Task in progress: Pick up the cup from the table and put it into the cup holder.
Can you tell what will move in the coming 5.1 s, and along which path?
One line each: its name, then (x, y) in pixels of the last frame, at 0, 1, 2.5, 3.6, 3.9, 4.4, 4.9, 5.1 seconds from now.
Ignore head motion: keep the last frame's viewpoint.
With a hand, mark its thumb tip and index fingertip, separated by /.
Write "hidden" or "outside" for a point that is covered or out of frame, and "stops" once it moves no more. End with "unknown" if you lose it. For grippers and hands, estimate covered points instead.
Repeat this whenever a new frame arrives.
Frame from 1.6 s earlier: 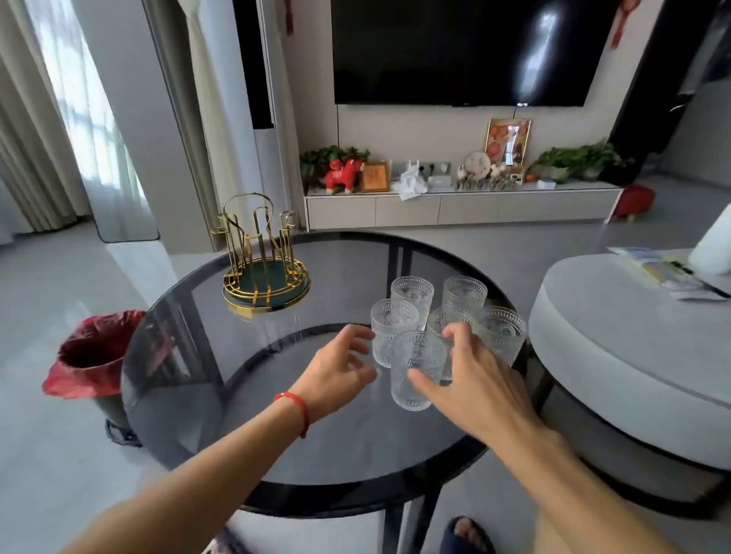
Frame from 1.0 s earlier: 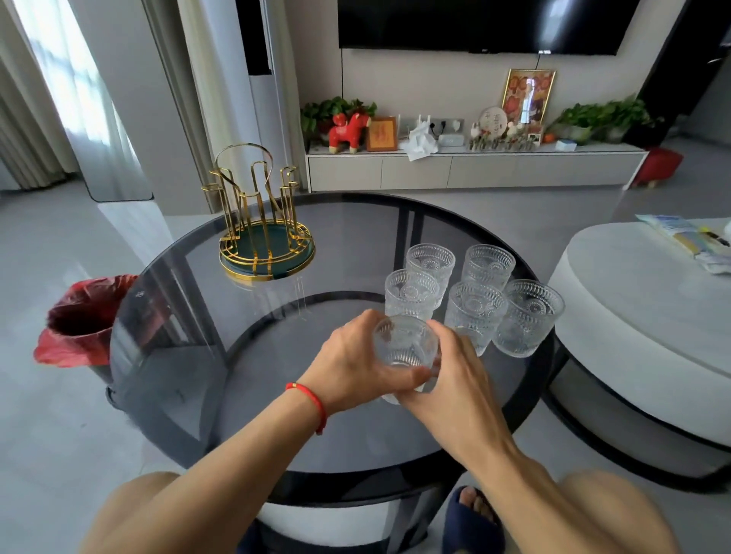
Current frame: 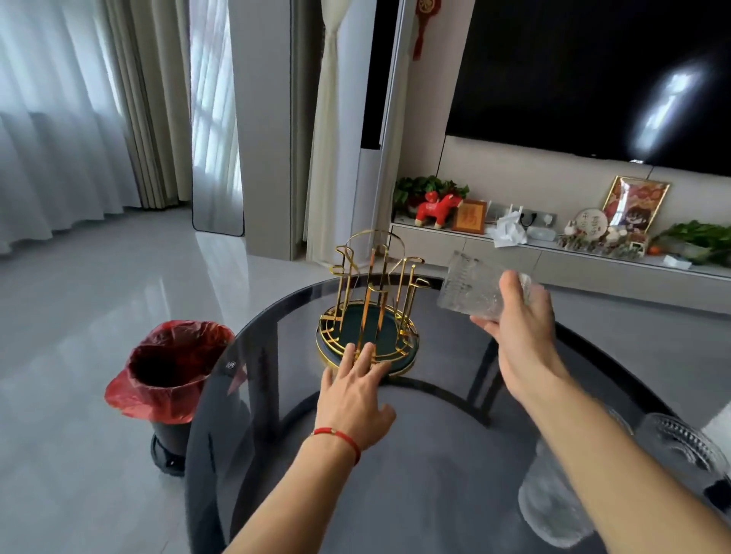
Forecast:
clear ribbed glass cup: (480, 288) (382, 264) stops
clear ribbed glass cup: (559, 499) hidden (504, 453) (393, 183) (359, 192) (349, 241) (337, 270) (340, 266)
left hand: (391, 403)/(390, 355) (377, 391)/(384, 350) (465, 423)/(458, 424) (381, 386)/(359, 339) (380, 389)/(359, 339) (381, 396)/(357, 341) stops
right hand: (511, 272)/(512, 277) (380, 268)/(378, 239) (518, 503)/(497, 415) (376, 168)/(411, 170) (340, 188)/(382, 170) (332, 241)/(359, 214) (332, 249)/(350, 237) (353, 224)/(364, 220)

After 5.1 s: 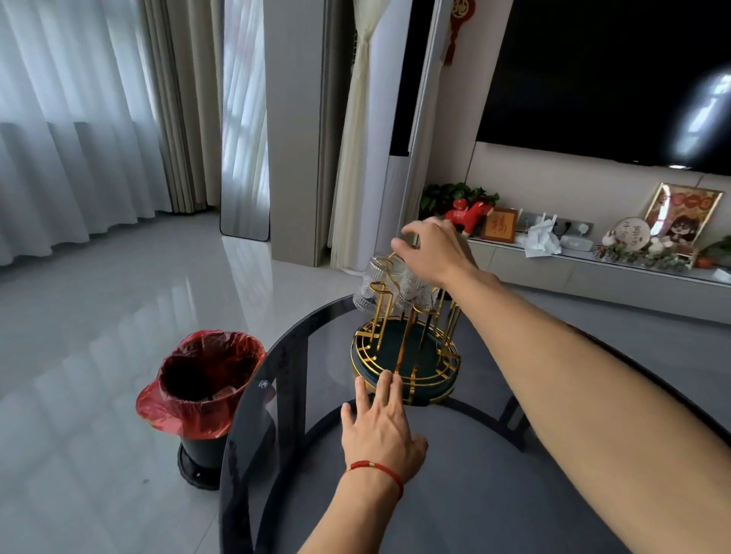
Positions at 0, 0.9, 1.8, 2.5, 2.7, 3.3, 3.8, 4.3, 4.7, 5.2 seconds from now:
clear ribbed glass cup: hidden (641, 500) (541, 445) (508, 256) (482, 260) (453, 298) stops
clear ribbed glass cup: outside outside outside outside outside outside outside outside outside (635, 545)
left hand: (420, 429)/(395, 366) (553, 516)/(548, 465) (552, 422)/(499, 383) (436, 422)/(427, 374) (430, 424)/(425, 375) (431, 424)/(425, 372) (455, 431)/(449, 407) outside outside outside/(604, 494)
right hand: (396, 241)/(406, 236) (638, 498)/(608, 424) (527, 470)/(537, 411) (481, 253)/(527, 231) (464, 258)/(504, 236) (439, 302)/(455, 274) (485, 322)/(505, 292) outside outside (676, 534)/(657, 503)

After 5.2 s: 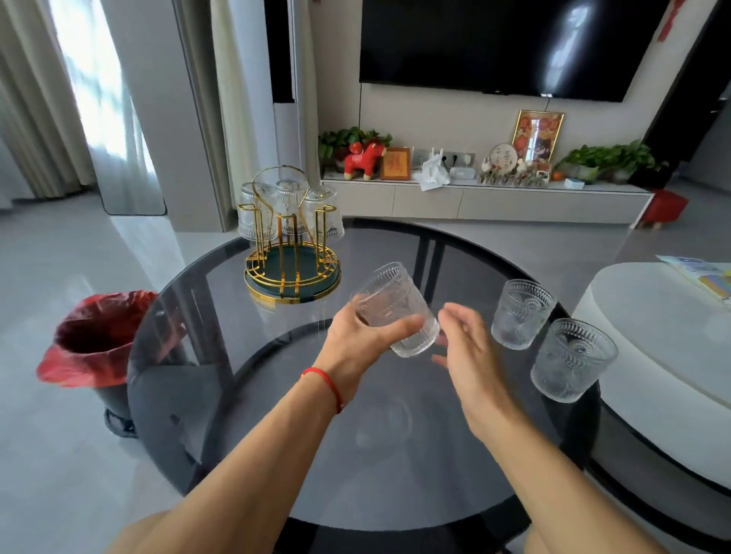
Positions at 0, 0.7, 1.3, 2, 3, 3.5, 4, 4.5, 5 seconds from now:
clear ribbed glass cup: (397, 310) (373, 225) (328, 209) (319, 230) stops
clear ribbed glass cup: (522, 314) (522, 314) (522, 314) (522, 314) (480, 327) (393, 330) (344, 274) (286, 177) (256, 207)
left hand: (425, 323)/(406, 304) (310, 291)/(310, 278) (310, 313)/(303, 283) (321, 311)/(313, 285) (427, 358)/(425, 323) (419, 331)/(396, 316) (291, 235)/(319, 251) (315, 308)/(305, 280) (309, 319)/(303, 282)
right hand: (442, 312)/(441, 304) (394, 209)/(398, 211) (315, 190)/(341, 166) (313, 234)/(342, 189) (481, 312)/(470, 288) (423, 296)/(424, 278) (367, 263)/(354, 267) (286, 156)/(315, 137) (243, 196)/(260, 170)

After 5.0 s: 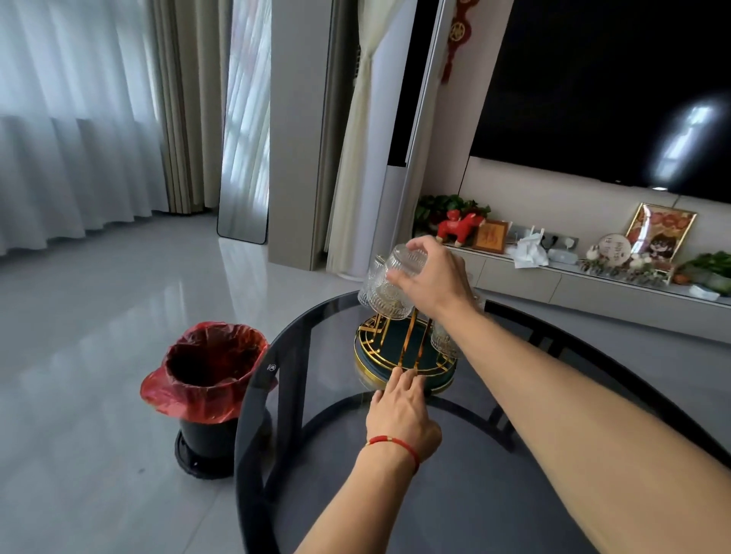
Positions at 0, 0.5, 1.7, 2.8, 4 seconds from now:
clear ribbed glass cup: (396, 282) (379, 306) stops
clear ribbed glass cup: hidden hidden outside (473, 373) (419, 320)
left hand: (426, 418)/(422, 369) (425, 417)/(421, 367) (634, 549)/(620, 481) (417, 341)/(433, 351) (417, 422)/(424, 395)
right hand: (389, 270)/(408, 245) (374, 293)/(387, 269) outside (464, 396)/(485, 343) (401, 314)/(430, 286)

